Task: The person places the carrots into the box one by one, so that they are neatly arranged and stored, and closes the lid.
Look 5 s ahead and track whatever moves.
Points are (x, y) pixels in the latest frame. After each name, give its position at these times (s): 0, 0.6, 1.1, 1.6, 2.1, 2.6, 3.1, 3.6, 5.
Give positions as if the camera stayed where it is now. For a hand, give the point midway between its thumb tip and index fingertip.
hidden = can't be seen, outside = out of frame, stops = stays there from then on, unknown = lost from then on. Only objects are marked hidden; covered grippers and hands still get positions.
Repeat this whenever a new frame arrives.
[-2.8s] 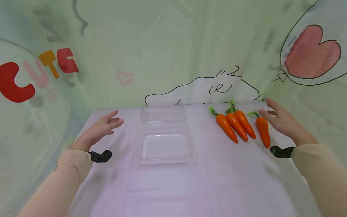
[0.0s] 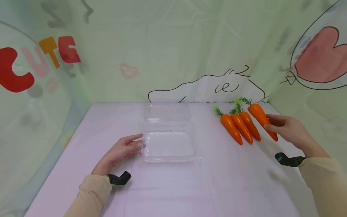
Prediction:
orange toy carrot: (261, 118) (232, 112) (201, 118) (181, 130) (174, 142) (171, 146) stops
right hand: (273, 120) (242, 115) (213, 120) (193, 131) (187, 141) (183, 146) (183, 148) (183, 149) (218, 120)

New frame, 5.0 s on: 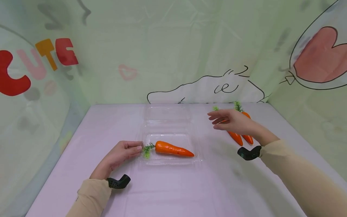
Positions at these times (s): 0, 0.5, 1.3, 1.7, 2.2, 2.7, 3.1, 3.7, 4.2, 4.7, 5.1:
orange toy carrot: (247, 117) (247, 117) (247, 117) (247, 117) (247, 117) (250, 124) (250, 124) (255, 122) (261, 119) (261, 114) (253, 112)
right hand: (218, 122) (248, 114) (263, 115) (265, 118) (263, 123) (260, 126) (260, 127) (266, 125) (271, 121) (271, 115) (263, 112)

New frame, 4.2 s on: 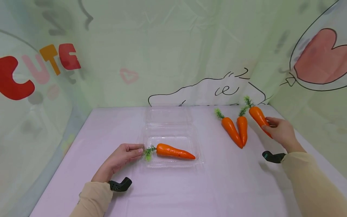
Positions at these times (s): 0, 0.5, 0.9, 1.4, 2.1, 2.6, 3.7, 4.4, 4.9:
orange toy carrot: (260, 119) (260, 114) (252, 110) (228, 107) (189, 121) (177, 131) (172, 143) stops
right hand: (272, 122) (272, 117) (264, 114) (241, 109) (203, 122) (191, 132) (187, 143) stops

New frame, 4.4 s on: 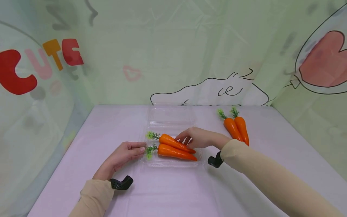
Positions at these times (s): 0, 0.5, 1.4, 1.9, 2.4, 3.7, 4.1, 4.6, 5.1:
right hand: (189, 144) (189, 145) (199, 134) (215, 126) (233, 122) (252, 125) (252, 128) (253, 129) (257, 128)

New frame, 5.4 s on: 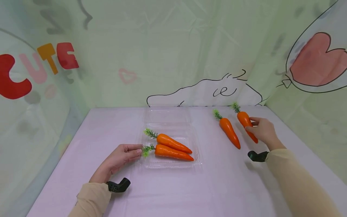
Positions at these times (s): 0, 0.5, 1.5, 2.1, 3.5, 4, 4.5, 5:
orange toy carrot: (246, 124) (243, 112) (199, 118) (183, 134) (169, 157) stops
right hand: (255, 123) (251, 112) (208, 118) (193, 134) (180, 157) (183, 158) (183, 159) (187, 156)

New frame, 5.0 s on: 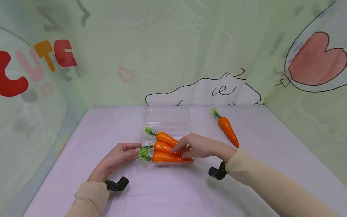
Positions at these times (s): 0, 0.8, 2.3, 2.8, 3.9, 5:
orange toy carrot: (228, 130) (228, 130) (228, 130) (227, 129) (229, 129) (226, 119)
right hand: (186, 155) (199, 145) (238, 122) (238, 126) (238, 129) (235, 119)

